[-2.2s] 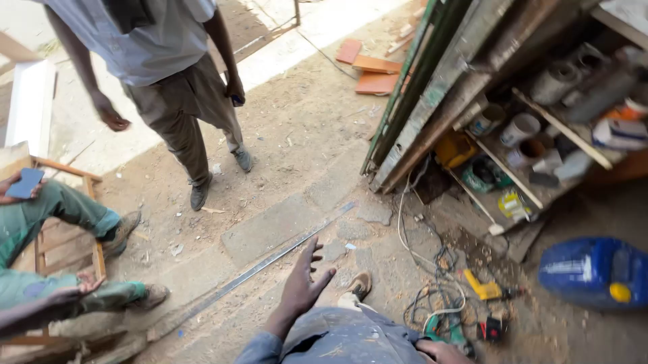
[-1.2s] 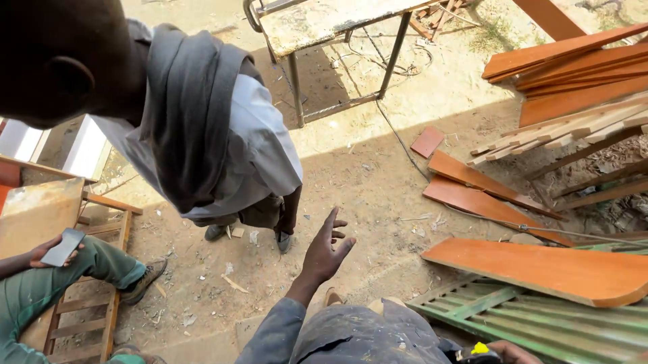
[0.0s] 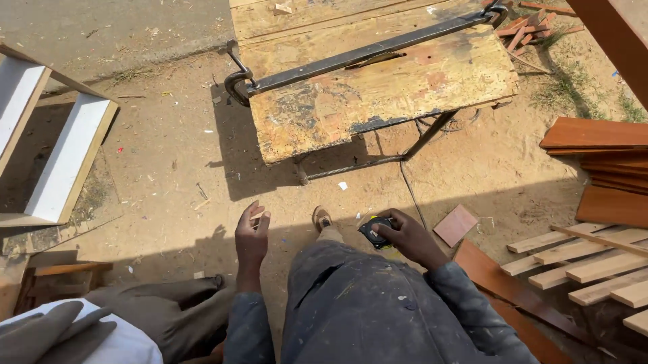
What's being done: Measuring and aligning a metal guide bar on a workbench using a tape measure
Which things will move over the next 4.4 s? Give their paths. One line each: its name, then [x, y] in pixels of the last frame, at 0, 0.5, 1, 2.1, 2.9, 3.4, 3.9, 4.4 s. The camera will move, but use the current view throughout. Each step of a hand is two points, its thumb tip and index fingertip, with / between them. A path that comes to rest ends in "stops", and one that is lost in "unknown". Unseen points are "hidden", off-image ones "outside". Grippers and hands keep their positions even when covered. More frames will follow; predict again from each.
black and yellow tape measure: [377, 232] [363, 135] [351, 103] stops
large dark C-clamp with wing screw: [237, 84] [237, 84] [239, 96] [226, 107] [233, 107] [234, 103] [231, 104] [232, 99]
blue and silver C-clamp with T-handle: [494, 12] [494, 12] [494, 12] outside outside stops
left hand: [267, 216]/[257, 205] [241, 49]/[224, 33] [247, 39]/[240, 52] [215, 48]/[217, 62] [220, 55]/[228, 67] [221, 55]/[238, 56] [226, 47]/[221, 67] [218, 36]/[217, 58]
right hand: [374, 229]/[376, 222] [360, 122]/[367, 121] outside/[477, 9] outside [480, 37]/[484, 15] [444, 65]/[460, 47] [446, 65]/[460, 49] [450, 64]/[466, 50]

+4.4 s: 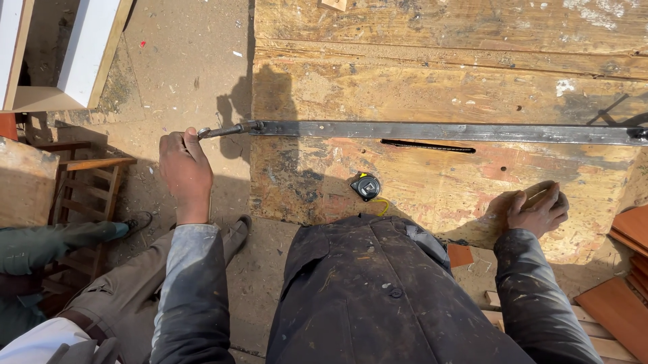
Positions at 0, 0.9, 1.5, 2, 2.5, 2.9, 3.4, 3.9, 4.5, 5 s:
large dark C-clamp with wing screw: [227, 130] [233, 135] [214, 100] [220, 184] [276, 200] [310, 192] [330, 189] [323, 186] [327, 186] [344, 179]
blue and silver C-clamp with T-handle: [639, 132] [639, 132] [639, 132] [639, 132] outside outside outside outside [603, 208] [502, 191]
left hand: [187, 131]/[190, 141] [236, 143]/[212, 126] [218, 99]/[221, 110] [225, 185]/[217, 183] [303, 209]/[295, 214] [352, 198]/[337, 191] [338, 180]/[327, 171] [351, 195]/[341, 186] [349, 191]/[339, 178] [278, 205]/[275, 195]
right hand: [523, 191]/[559, 185] [490, 225]/[524, 220] [465, 254]/[495, 251] [545, 199]/[557, 195] outside outside outside [631, 173]/[630, 169] [579, 223]/[609, 197] [424, 190]/[431, 170]

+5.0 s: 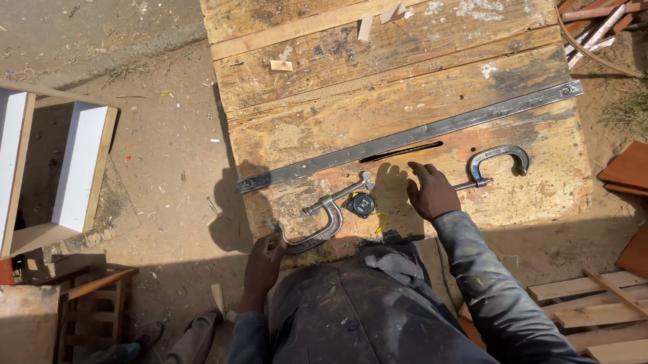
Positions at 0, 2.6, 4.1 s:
small wood scrap with a dark mark: [281, 66] hidden [181, 27]
small pale wood scrap: [364, 27] [358, 16] [175, 13]
left hand: [282, 241]/[277, 235] [119, 76]/[122, 78] [152, 2]/outside
right hand: [411, 184]/[410, 164] [349, 13]/[368, 11] [163, 10]/[183, 6]

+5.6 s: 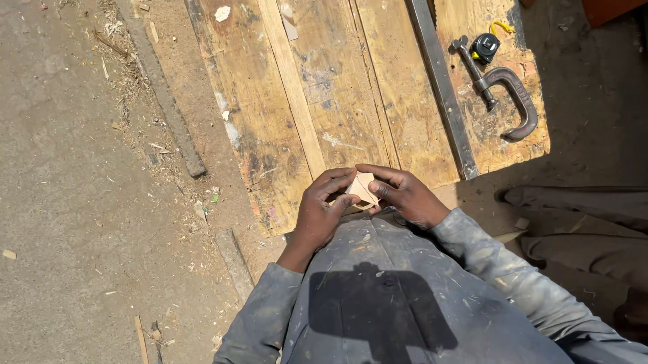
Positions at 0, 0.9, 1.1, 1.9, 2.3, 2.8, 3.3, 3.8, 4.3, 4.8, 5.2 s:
long metal guide bar: [430, 45] [430, 45] [430, 45] outside [370, 42] [336, 61] [304, 56] [305, 58] [304, 55] [306, 60] [315, 74]
small angled wood scrap: [290, 27] [293, 6] [285, 1] hidden hidden hidden hidden hidden hidden hidden hidden
left hand: [359, 196]/[352, 172] [316, 132]/[302, 128] [314, 138]/[301, 133] [276, 194]/[267, 184] [284, 211]/[275, 198] [281, 248]/[272, 235] [340, 230]/[333, 207] [360, 226]/[348, 187] [358, 221]/[348, 181] stops
right hand: [366, 182]/[353, 165] [282, 8]/outside [280, 1]/outside [437, 116]/[450, 103] [381, 136]/[391, 121] [355, 156]/[370, 134] [331, 166]/[343, 140] [360, 210]/[355, 190] [355, 199]/[353, 185] [354, 183]/[353, 174] [404, 175]/[399, 167]

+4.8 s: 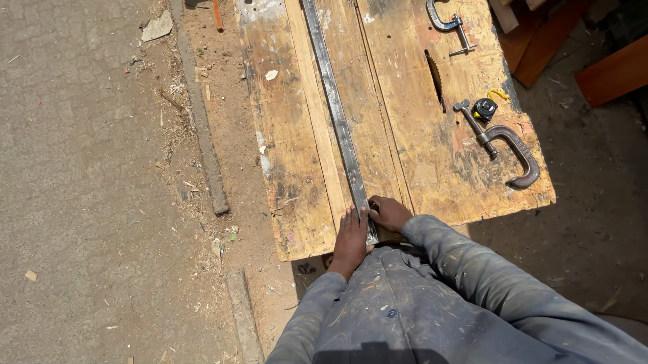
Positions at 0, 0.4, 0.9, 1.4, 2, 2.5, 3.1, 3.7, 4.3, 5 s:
black and yellow tape measure: [484, 109] [484, 109] [484, 109] [484, 109] [484, 109] [486, 109] [482, 135] [454, 158] [469, 176] [500, 117]
long metal guide bar: [335, 106] [345, 114] [369, 87] [396, 73] [396, 73] [396, 73] [396, 73] [396, 73] [396, 73] [374, 96]
large dark C-clamp with wing screw: [506, 144] [506, 144] [498, 137] [494, 146] [442, 154] [310, 171] [316, 180] [317, 186] stops
left hand: [373, 247]/[364, 208] [375, 248]/[367, 208] [382, 242]/[371, 205] [421, 211]/[397, 193] [481, 134]/[464, 145] [336, 165]/[325, 175] [333, 179]/[330, 173] [455, 151]/[445, 157] [450, 175]/[440, 177] [384, 195]/[364, 197]
right hand: [370, 212]/[369, 206] [417, 205]/[412, 200] [484, 120]/[505, 115] [517, 151]/[525, 138] [486, 156]/[478, 152] [495, 111]/[499, 86] [482, 137]/[494, 117] [458, 160]/[469, 136] [477, 167]/[462, 163] [498, 111]/[500, 112]

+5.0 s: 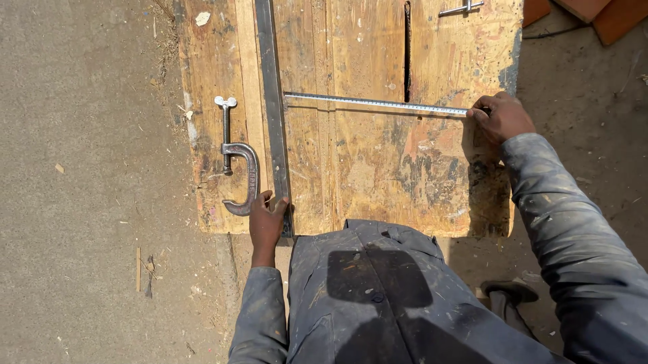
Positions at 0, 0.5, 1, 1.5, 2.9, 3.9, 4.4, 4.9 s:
black and yellow tape measure: [484, 112] [476, 83] [471, 77] [473, 72] [261, 57] [262, 54] [366, 113] [446, 186]
long metal guide bar: [272, 86] [272, 83] [272, 84] [274, 85] [253, 68] [257, 62] [270, 63] [274, 67]
left hand: [285, 198]/[271, 193] [296, 228]/[278, 216] [296, 232]/[279, 221] [298, 234]/[284, 229] [302, 232]/[279, 220] [296, 228]/[280, 213] [312, 213]/[292, 209] [296, 160]/[299, 161]
right hand: [471, 111]/[476, 111] [461, 84]/[471, 81] [458, 78]/[465, 77] [460, 71]/[465, 71] [248, 59]/[247, 54] [251, 55]/[255, 56] [348, 112]/[353, 118] [433, 180]/[430, 184]

